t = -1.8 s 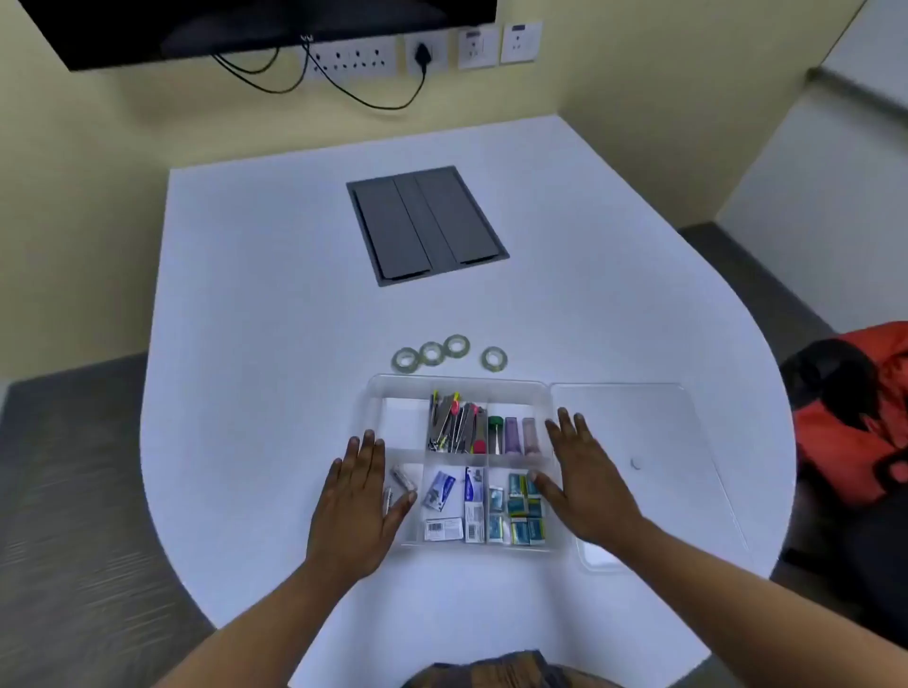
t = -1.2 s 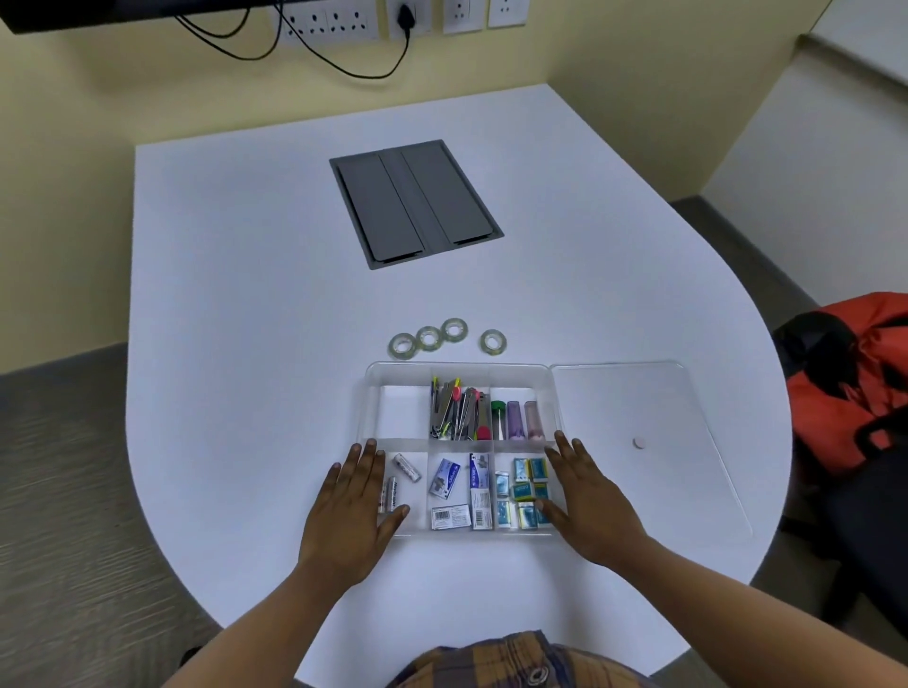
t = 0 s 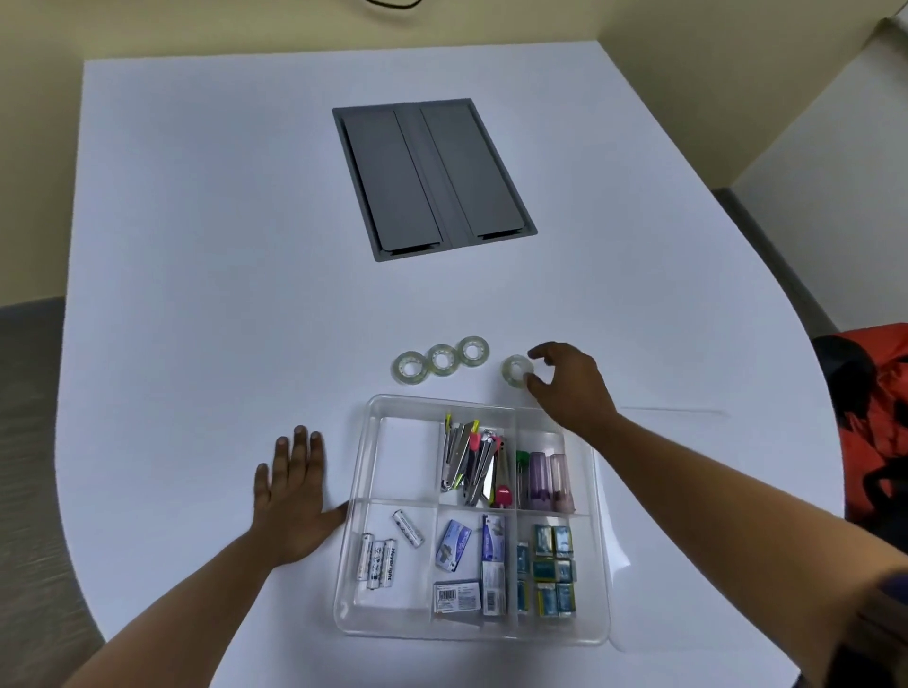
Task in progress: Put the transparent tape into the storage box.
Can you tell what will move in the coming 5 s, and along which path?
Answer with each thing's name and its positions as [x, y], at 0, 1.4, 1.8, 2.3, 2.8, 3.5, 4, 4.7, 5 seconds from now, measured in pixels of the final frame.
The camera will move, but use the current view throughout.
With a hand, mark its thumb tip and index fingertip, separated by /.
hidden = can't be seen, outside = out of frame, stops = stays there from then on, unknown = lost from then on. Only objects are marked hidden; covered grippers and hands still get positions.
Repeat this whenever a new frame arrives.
transparent tape roll: [518, 370] [407, 483] [412, 485] [418, 480] stops
transparent tape roll: [472, 350] [472, 350] [472, 350] [470, 354] [475, 349] [400, 471] [390, 475] stops
left hand: [353, 498]/[301, 436] [352, 502]/[309, 433] [352, 501]/[310, 434] [350, 500]/[309, 434] [351, 500]/[309, 434] [352, 499]/[309, 431] [353, 497]/[309, 431] [404, 379]/[377, 359] [432, 377]/[401, 353]
right hand: [526, 379]/[532, 356] [424, 472]/[383, 465] [440, 474]/[393, 448] [461, 363]/[450, 340] [470, 362]/[473, 332] [391, 496]/[398, 469] [418, 471]/[416, 442] [470, 450]/[488, 394] [473, 448]/[489, 395]

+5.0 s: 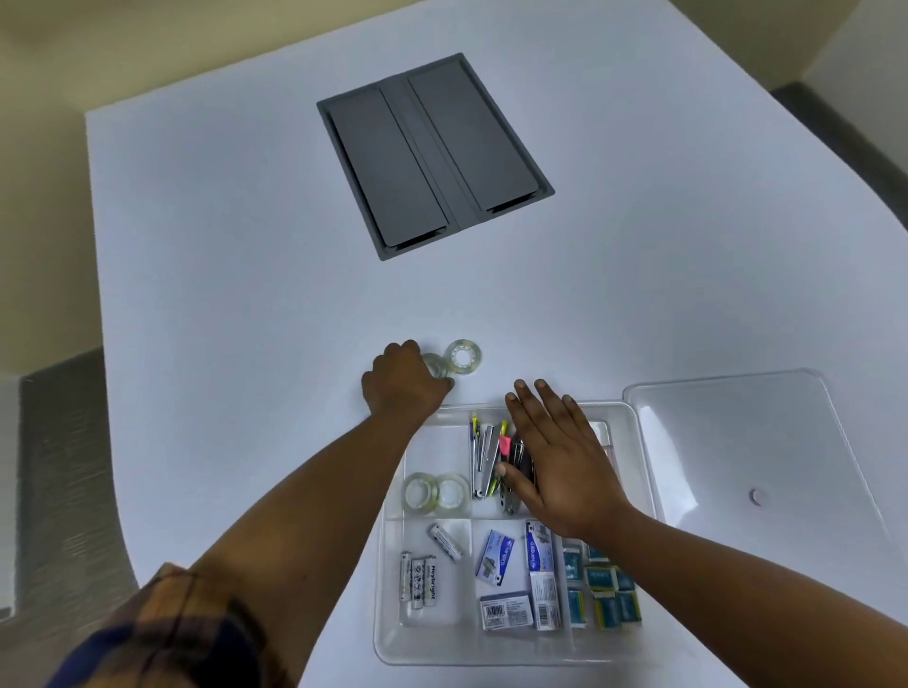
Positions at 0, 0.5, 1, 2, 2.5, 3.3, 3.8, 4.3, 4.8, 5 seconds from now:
transparent tape roll: [433, 367] [425, 368] [430, 476] [421, 459] stops
transparent tape roll: [463, 356] [463, 356] [463, 356] [465, 353] [457, 352] [447, 484] [446, 476] [446, 476] [442, 467] [431, 450]
left hand: [452, 380]/[417, 357] [448, 385]/[416, 350] [431, 497]/[433, 447] [467, 370]/[454, 333] [461, 369]/[452, 341] [445, 490]/[447, 475] [420, 472]/[404, 438] [377, 526]/[336, 474] [387, 532]/[346, 476] [388, 532]/[347, 475]
right hand: [502, 456]/[513, 393] [501, 455]/[512, 393] [503, 454]/[512, 393] [503, 452]/[513, 391] [501, 454]/[511, 392] [503, 454]/[512, 393] [504, 454]/[513, 396] [468, 479]/[459, 439] [436, 489]/[429, 435] [423, 467]/[418, 415]

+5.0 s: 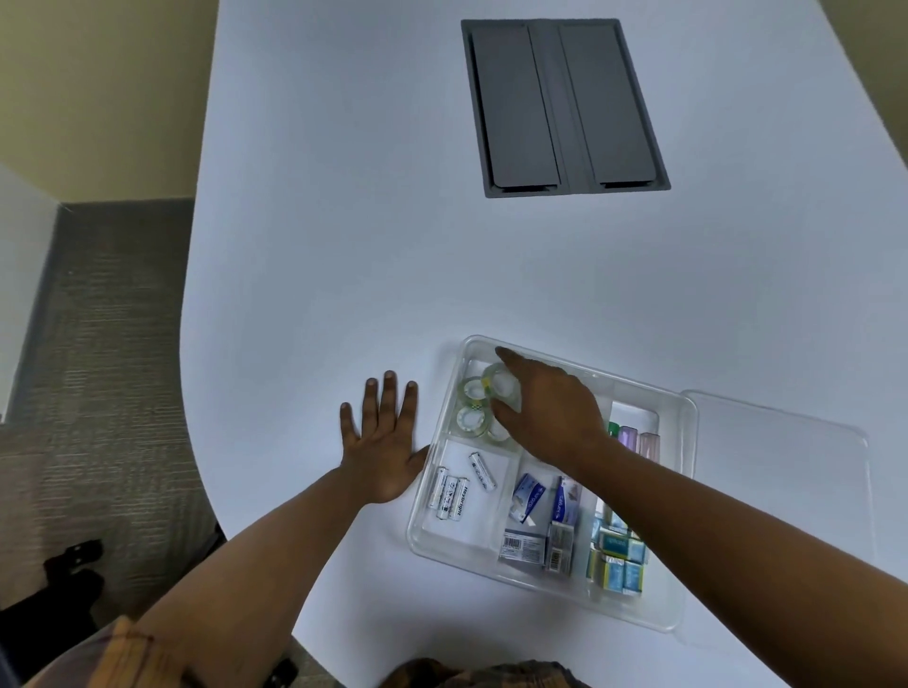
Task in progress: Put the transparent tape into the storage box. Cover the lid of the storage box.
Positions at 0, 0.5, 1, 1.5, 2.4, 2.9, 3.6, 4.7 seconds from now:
transparent tape roll: [472, 418] [472, 418] [472, 418] [472, 418] [480, 409] [496, 423] [478, 425] [478, 425]
transparent tape roll: [502, 383] [476, 385] [483, 380] stops
left hand: [427, 447]/[406, 383] [431, 445]/[409, 384] [427, 447]/[408, 384] [428, 447]/[407, 383] [426, 449]/[408, 383] [424, 448]/[408, 383] [426, 449]/[409, 383] [565, 518]/[559, 462]
right hand: [492, 396]/[498, 348] [477, 400]/[476, 386] [504, 403]/[490, 392] [512, 399]/[497, 388] [504, 414]/[482, 406] [513, 418]/[507, 417] [507, 431]/[495, 407] [712, 588]/[758, 538]

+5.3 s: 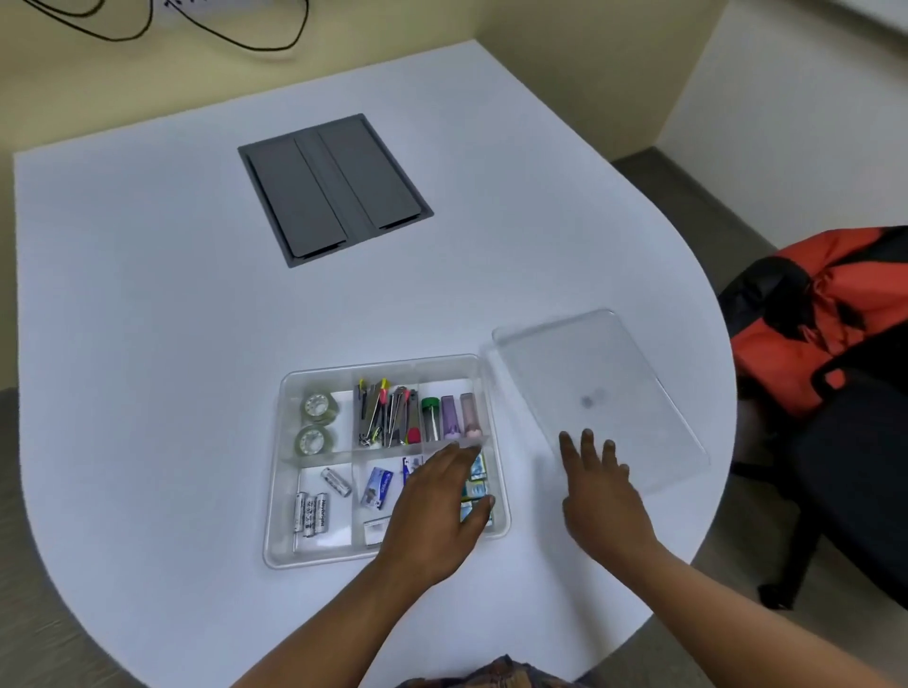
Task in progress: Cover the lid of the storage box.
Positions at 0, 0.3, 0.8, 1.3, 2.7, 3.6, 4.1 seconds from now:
clear plastic box lid: [596, 401] [571, 344] [395, 316] [361, 371] [410, 448] [412, 448] [413, 432]
left hand: [489, 492]/[479, 441] [489, 453]/[475, 404] [292, 324]/[249, 284] [235, 408]/[238, 410] [314, 498]/[302, 446] [331, 563]/[306, 424] [315, 493]/[308, 395]
right hand: [583, 495]/[570, 432] [662, 445]/[612, 378] [589, 348]/[524, 325] [504, 329]/[531, 264] [472, 454]/[499, 376] [523, 522]/[494, 393] [510, 466]/[485, 368]

